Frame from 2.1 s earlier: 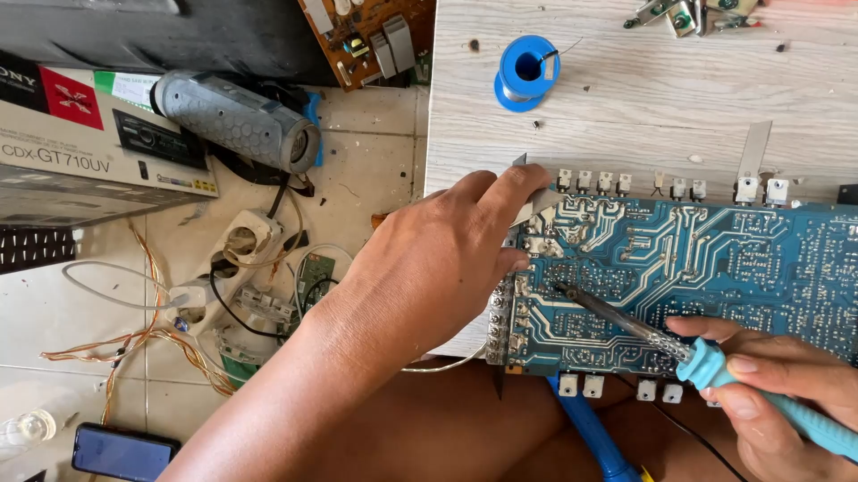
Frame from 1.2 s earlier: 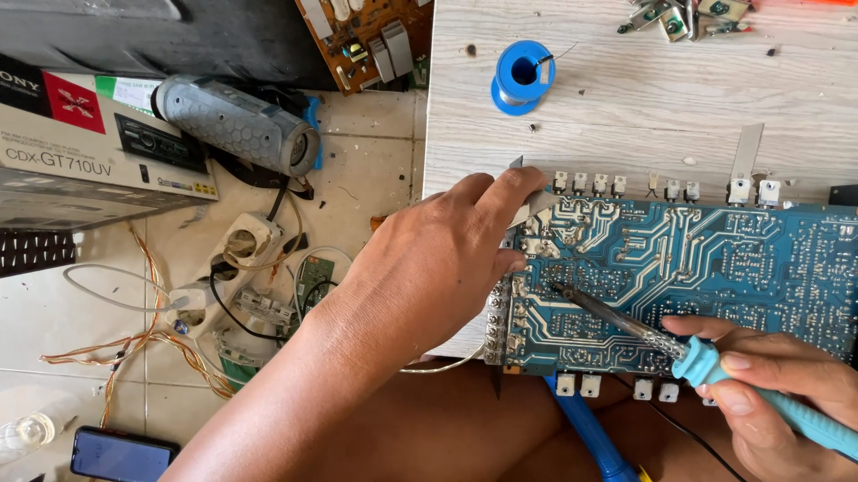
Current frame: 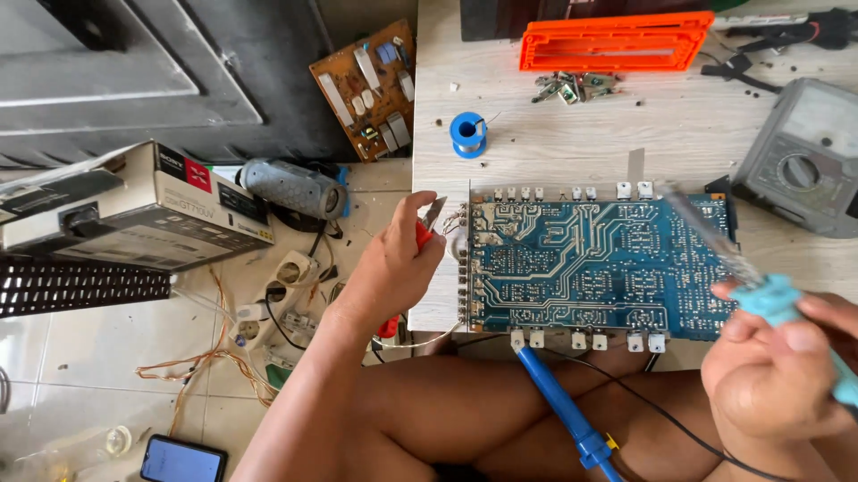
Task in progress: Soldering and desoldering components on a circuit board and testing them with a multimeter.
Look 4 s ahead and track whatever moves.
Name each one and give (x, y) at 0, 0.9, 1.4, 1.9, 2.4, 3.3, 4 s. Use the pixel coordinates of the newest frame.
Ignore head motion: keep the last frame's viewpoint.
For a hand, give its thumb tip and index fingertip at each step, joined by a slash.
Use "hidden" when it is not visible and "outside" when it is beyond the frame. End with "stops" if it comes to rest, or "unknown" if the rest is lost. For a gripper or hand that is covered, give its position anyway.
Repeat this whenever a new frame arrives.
soldering iron with light blue handle: (767, 297) (702, 263) (713, 286) (716, 283) (715, 286) (713, 282) (734, 256)
red utility knife: (420, 241) (480, 253) (478, 250) (478, 250) (479, 248) (482, 248) (444, 277)
left hand: (436, 240)/(435, 204) (497, 251)/(476, 263) (500, 258)/(484, 264) (501, 261)/(491, 264) (499, 251)/(476, 260) (501, 257)/(483, 261) (448, 230)/(438, 220)
right hand: (797, 331)/(804, 312) (723, 321)/(704, 311) (732, 339)/(712, 339) (748, 347)/(708, 330) (747, 328)/(734, 329) (749, 311)/(740, 301) (774, 268)/(769, 259)

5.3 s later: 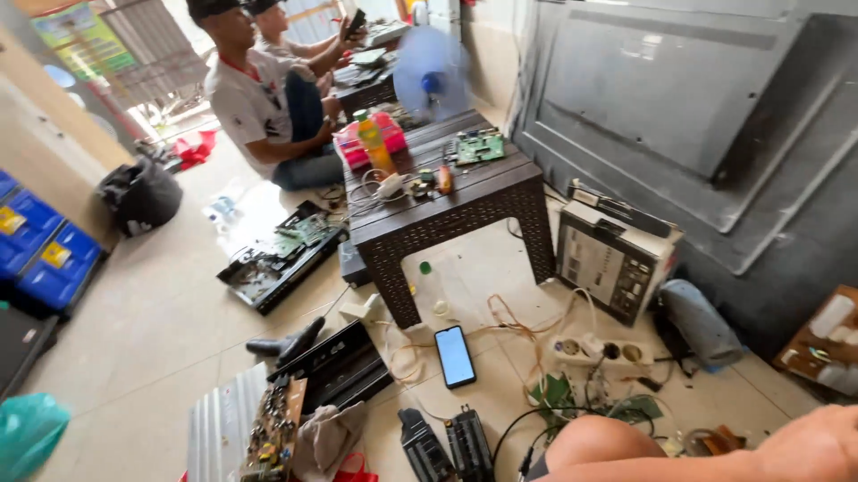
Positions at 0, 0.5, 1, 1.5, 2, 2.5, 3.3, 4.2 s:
left hand: outside outside outside outside outside outside outside/(830, 466) outside

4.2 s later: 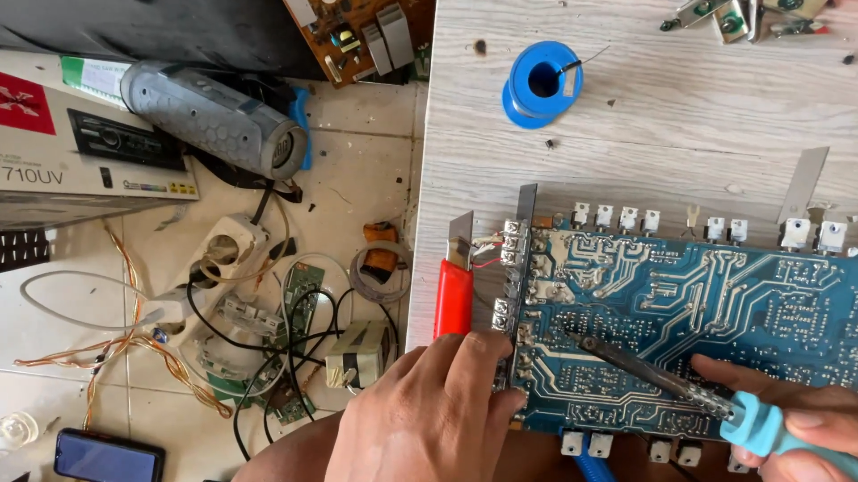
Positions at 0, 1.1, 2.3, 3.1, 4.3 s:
soldering iron with light blue handle: (748, 420) (753, 418) (778, 360) (777, 357) (775, 367)
left hand: (517, 400)/(497, 354) (516, 403)/(501, 354) (538, 364)/(510, 391) (516, 367)/(525, 355) (521, 375)/(526, 357)
right hand: (783, 405)/(718, 371) (784, 407)/(720, 384) (835, 366)/(812, 343) (836, 366)/(815, 340) (831, 384)/(814, 356)

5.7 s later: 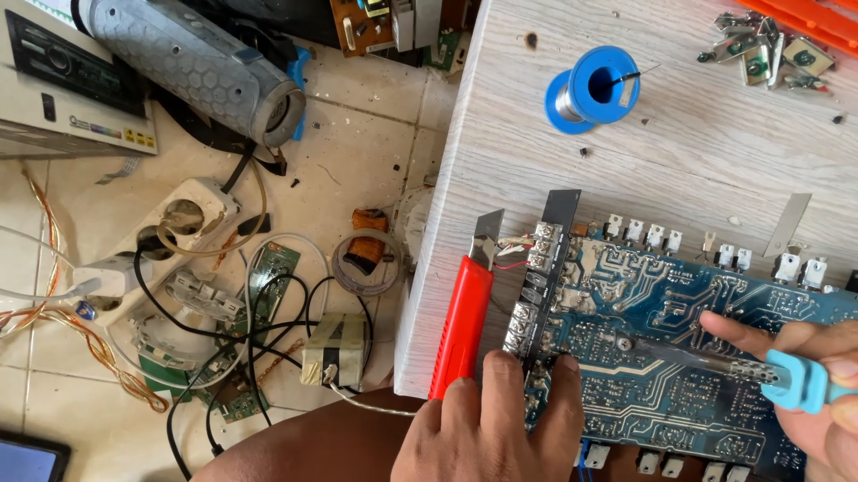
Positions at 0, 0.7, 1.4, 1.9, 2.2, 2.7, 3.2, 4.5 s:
soldering iron with light blue handle: (788, 379) outside outside outside outside outside outside (767, 355)
blue and yellow desoldering pump: (585, 465) (585, 465) outside outside outside outside outside outside
left hand: (546, 375)/(563, 360) (534, 375)/(516, 347) outside outside unknown
right hand: (839, 396)/(826, 367) outside outside outside outside outside outside (800, 350)/(801, 350)

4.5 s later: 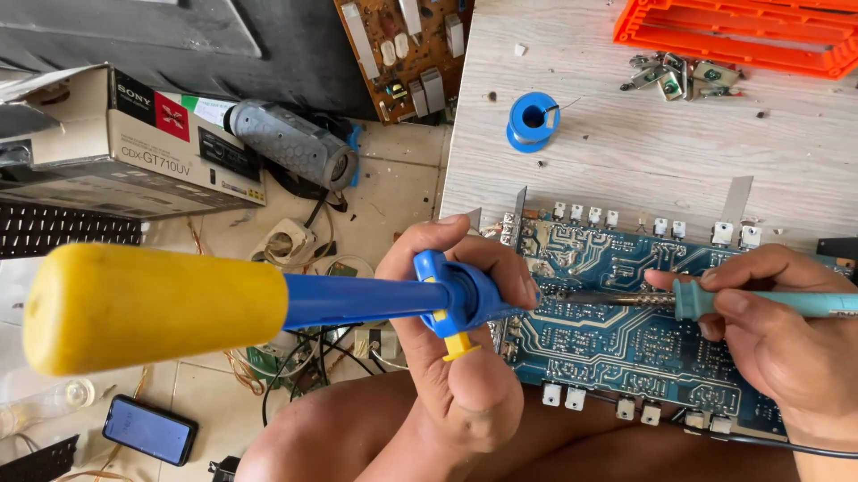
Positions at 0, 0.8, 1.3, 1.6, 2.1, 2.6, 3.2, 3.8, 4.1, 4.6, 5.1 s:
soldering iron with light blue handle: (694, 300) (692, 299) (707, 315) (810, 290) (702, 415) (765, 394) (702, 443) (704, 471) (678, 463) (827, 430) (725, 314)
blue and yellow desoldering pump: (442, 295) (497, 300) (613, 369) (483, 459) outside (472, 296) (486, 278) (486, 272) (487, 275) (485, 274) (476, 268)
left hand: (469, 375)/(455, 237) (537, 382)/(495, 236) (662, 434)/(574, 286) outside/(461, 306) (633, 464)/(628, 433) (483, 323)/(462, 282) (509, 303)/(477, 280) (512, 299)/(480, 284) (509, 303)/(480, 289) (506, 298)/(476, 279) (502, 296)/(471, 275)
right hand: (720, 293)/(717, 291) (710, 292)/(710, 291) (719, 307)/(716, 308) outside/(839, 293) (779, 444)/(744, 404) (799, 394)/(811, 398) (689, 437)/(695, 409) (796, 479)/(785, 406) (688, 457)/(712, 396) (855, 428)/(855, 395) (764, 315)/(744, 302)

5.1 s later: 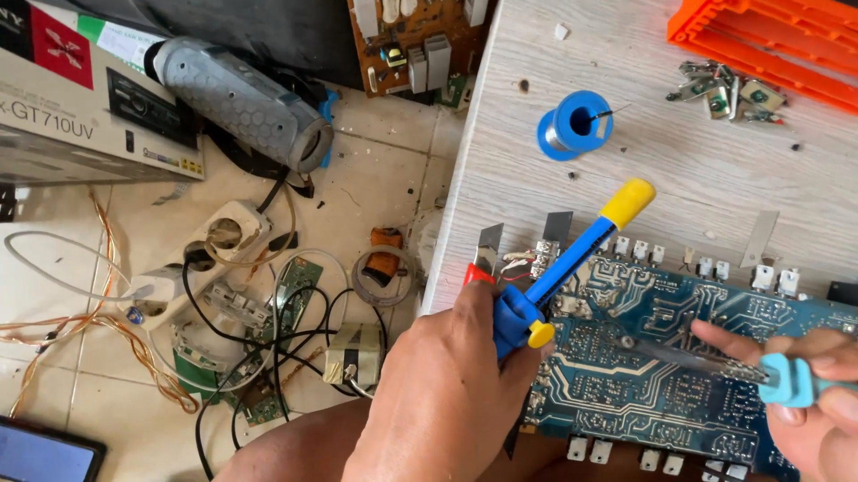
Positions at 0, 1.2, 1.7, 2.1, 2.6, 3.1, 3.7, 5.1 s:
soldering iron with light blue handle: (780, 378) (752, 388) (752, 389) (761, 387) (753, 396) (754, 397) (757, 394) (748, 389)
right hand: (820, 382)/(812, 373) (796, 394)/(785, 371) (794, 398)/(786, 376) (808, 405)/(790, 375) (798, 408)/(788, 388) (802, 412)/(790, 391) (804, 405)/(789, 388) (794, 405)/(789, 383)

